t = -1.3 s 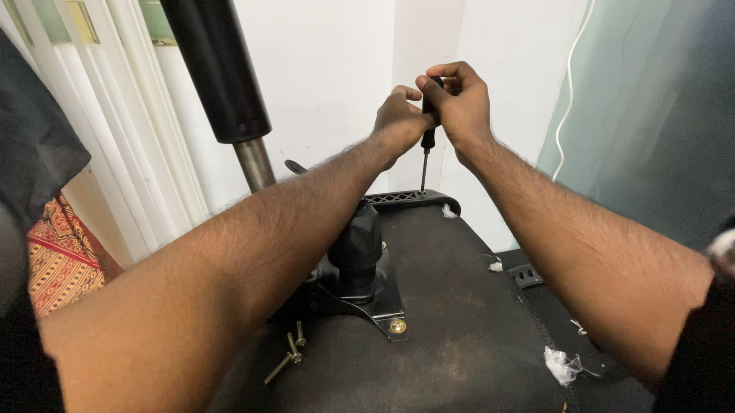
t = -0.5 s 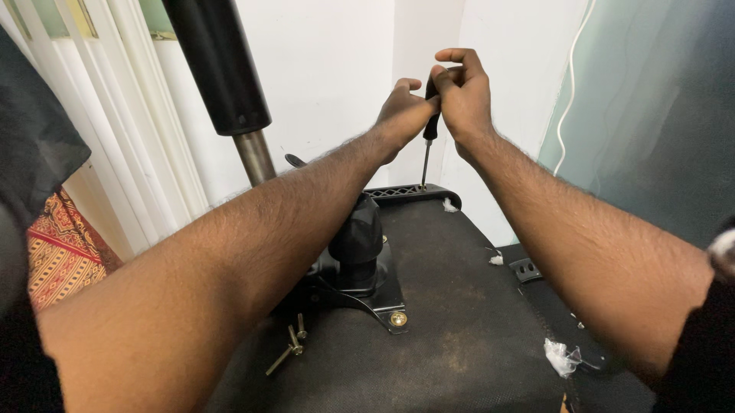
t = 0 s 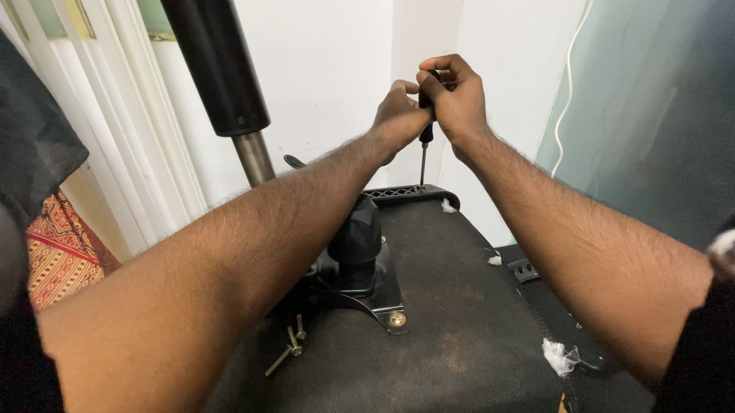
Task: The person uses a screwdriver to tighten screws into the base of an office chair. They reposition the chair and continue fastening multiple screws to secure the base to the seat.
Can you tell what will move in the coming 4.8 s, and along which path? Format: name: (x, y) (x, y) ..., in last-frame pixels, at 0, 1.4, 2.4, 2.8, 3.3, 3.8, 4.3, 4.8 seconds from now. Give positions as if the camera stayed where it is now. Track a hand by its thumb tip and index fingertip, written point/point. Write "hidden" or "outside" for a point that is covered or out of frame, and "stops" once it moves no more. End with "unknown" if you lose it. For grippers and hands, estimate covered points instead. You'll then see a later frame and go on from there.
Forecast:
left hand: (436, 109)/(415, 93) (432, 101)/(418, 78) (433, 100)/(407, 81) (429, 106)/(408, 82) (432, 103)/(407, 82) (429, 102)/(413, 83) (432, 101)/(421, 92) (427, 106)/(409, 95)

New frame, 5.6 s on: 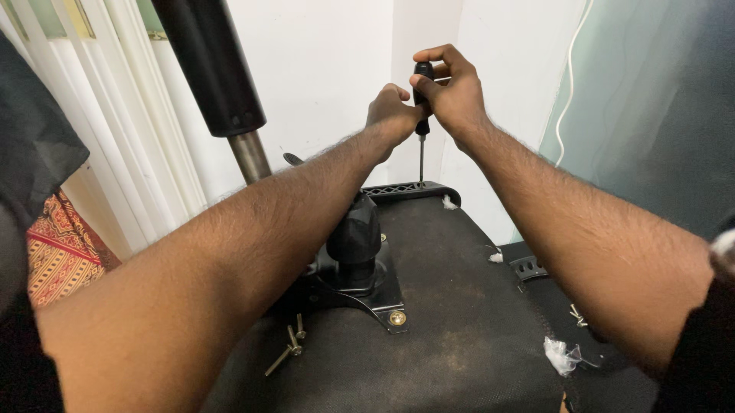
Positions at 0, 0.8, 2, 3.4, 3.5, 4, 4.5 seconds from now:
black-handled screwdriver: (423, 124) (422, 124) (419, 124) (426, 152) (421, 161) (424, 150) (495, 201)
left hand: (431, 106)/(405, 99) (431, 113)/(405, 102) (427, 106)/(402, 97) (399, 190)/(399, 180) (398, 193)/(401, 182) (403, 188)/(401, 178) (438, 180)/(424, 174)
right hand: (416, 78)/(420, 60) (419, 74)/(428, 54) (414, 81)/(415, 61) (414, 172)/(432, 168) (412, 184)/(430, 176) (417, 168)/(424, 164) (467, 190)/(463, 179)

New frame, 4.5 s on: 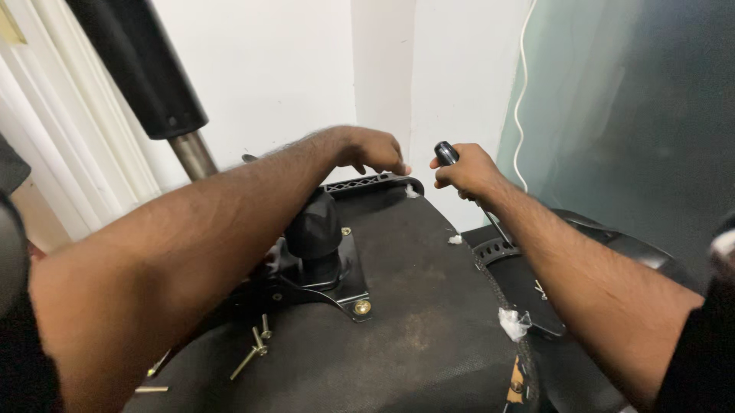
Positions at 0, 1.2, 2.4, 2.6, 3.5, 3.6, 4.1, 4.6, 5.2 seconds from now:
black-handled screwdriver: (469, 189) (558, 265) (458, 202) (467, 200) (544, 211) (555, 220) (595, 289) (627, 344) (635, 361)
black plastic armrest: (377, 181) (377, 181) (407, 189) (411, 191) (485, 149) (509, 141) (627, 220) (684, 267) (658, 289)
left hand: (411, 171)/(398, 166) (522, 198)/(512, 185) (410, 192)/(413, 182) (413, 190)/(417, 181) (499, 212)/(480, 188) (512, 230)/(499, 205) (535, 259)/(534, 251) (567, 304)/(595, 285) (568, 287)/(569, 267)
right hand: (441, 179)/(436, 169) (529, 236)/(527, 226) (415, 192)/(424, 191) (421, 195)/(430, 196) (525, 162)/(525, 174) (549, 164)/(546, 178) (601, 234)/(599, 241) (662, 295)/(653, 303) (626, 310)/(635, 320)

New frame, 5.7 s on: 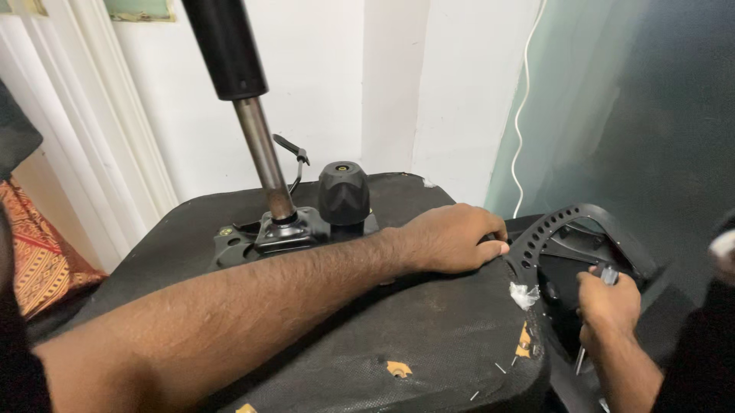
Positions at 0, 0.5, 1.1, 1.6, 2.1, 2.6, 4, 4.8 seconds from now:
black-handled screwdriver: (595, 315) (494, 150) (387, 174) (388, 176) (389, 182) (402, 176) (399, 181) (401, 225)
black office chair seat with base: (316, 255) (316, 255) (316, 255) (316, 255) (316, 255) (305, 248) (291, 242) (306, 276)
left hand: (505, 251)/(498, 244) (361, 176)/(366, 173) (223, 128)/(230, 147) (307, 305)/(310, 265) (240, 323)/(237, 296) (142, 318)/(121, 291) (95, 279)/(126, 283) (166, 211)/(180, 227)
right hand: (582, 275)/(590, 273) (483, 101)/(502, 75) (325, 150)/(330, 142) (327, 161)/(328, 142) (328, 177)/(325, 151) (354, 180)/(328, 152) (345, 166)/(333, 135) (344, 175)/(347, 154)

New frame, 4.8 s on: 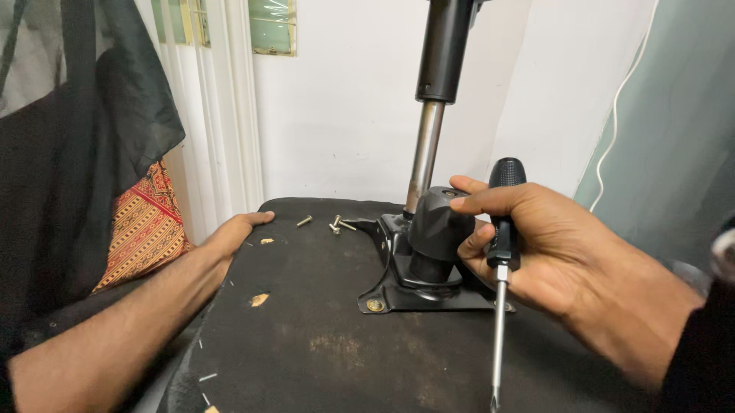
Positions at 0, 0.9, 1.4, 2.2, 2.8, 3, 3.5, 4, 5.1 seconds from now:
black-handled screwdriver: (503, 258) (495, 184) (386, 163) (375, 186) (371, 188) (371, 186) (369, 193) (364, 194) (353, 187)
black office chair seat with base: (396, 293) (397, 286) (397, 286) (397, 286) (397, 286) (397, 286) (400, 292) (396, 294) (395, 270)
left hand: (269, 216)/(275, 232) (354, 230)/(348, 220) (352, 238)/(348, 226) (375, 175)/(370, 194) (374, 178)/(377, 187) (375, 190)/(378, 202) (374, 194)/(381, 205) (364, 196)/(377, 208) (354, 131)/(372, 147)
right hand: (460, 204)/(454, 187) (469, 108)/(475, 112) (382, 71)/(372, 85) (373, 91)/(358, 94) (375, 107)/(377, 84) (375, 122)/(375, 90) (416, 159)/(420, 190) (408, 164)/(403, 191) (346, 95)/(351, 94)

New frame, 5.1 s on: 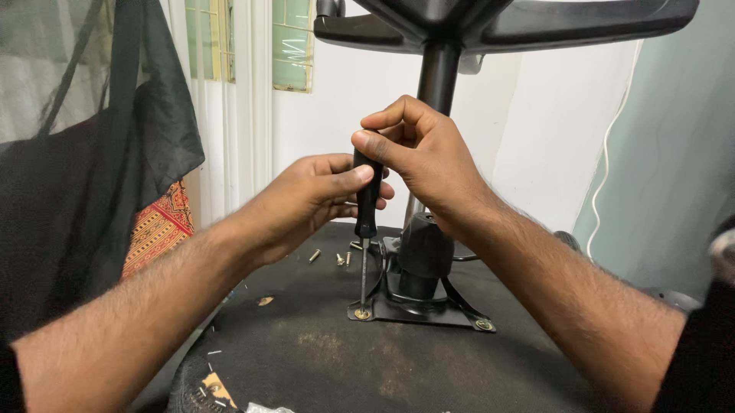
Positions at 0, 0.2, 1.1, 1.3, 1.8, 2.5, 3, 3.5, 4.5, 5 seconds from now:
left hand: (369, 168)/(385, 182) (375, 168)/(382, 183) (391, 169)/(374, 173) (391, 166)/(382, 174) (393, 170)/(385, 178) (386, 169)/(386, 176) (383, 157)/(396, 171) (393, 165)/(388, 172) (381, 158)/(393, 174) (379, 151)/(391, 172)
right hand: (362, 137)/(367, 135) (369, 134)/(373, 133) (391, 124)/(377, 117) (390, 121)/(373, 116) (376, 130)/(378, 126) (389, 128)/(375, 120) (390, 129)/(377, 109) (385, 126)/(377, 122) (394, 116)/(376, 120) (391, 126)/(383, 111)

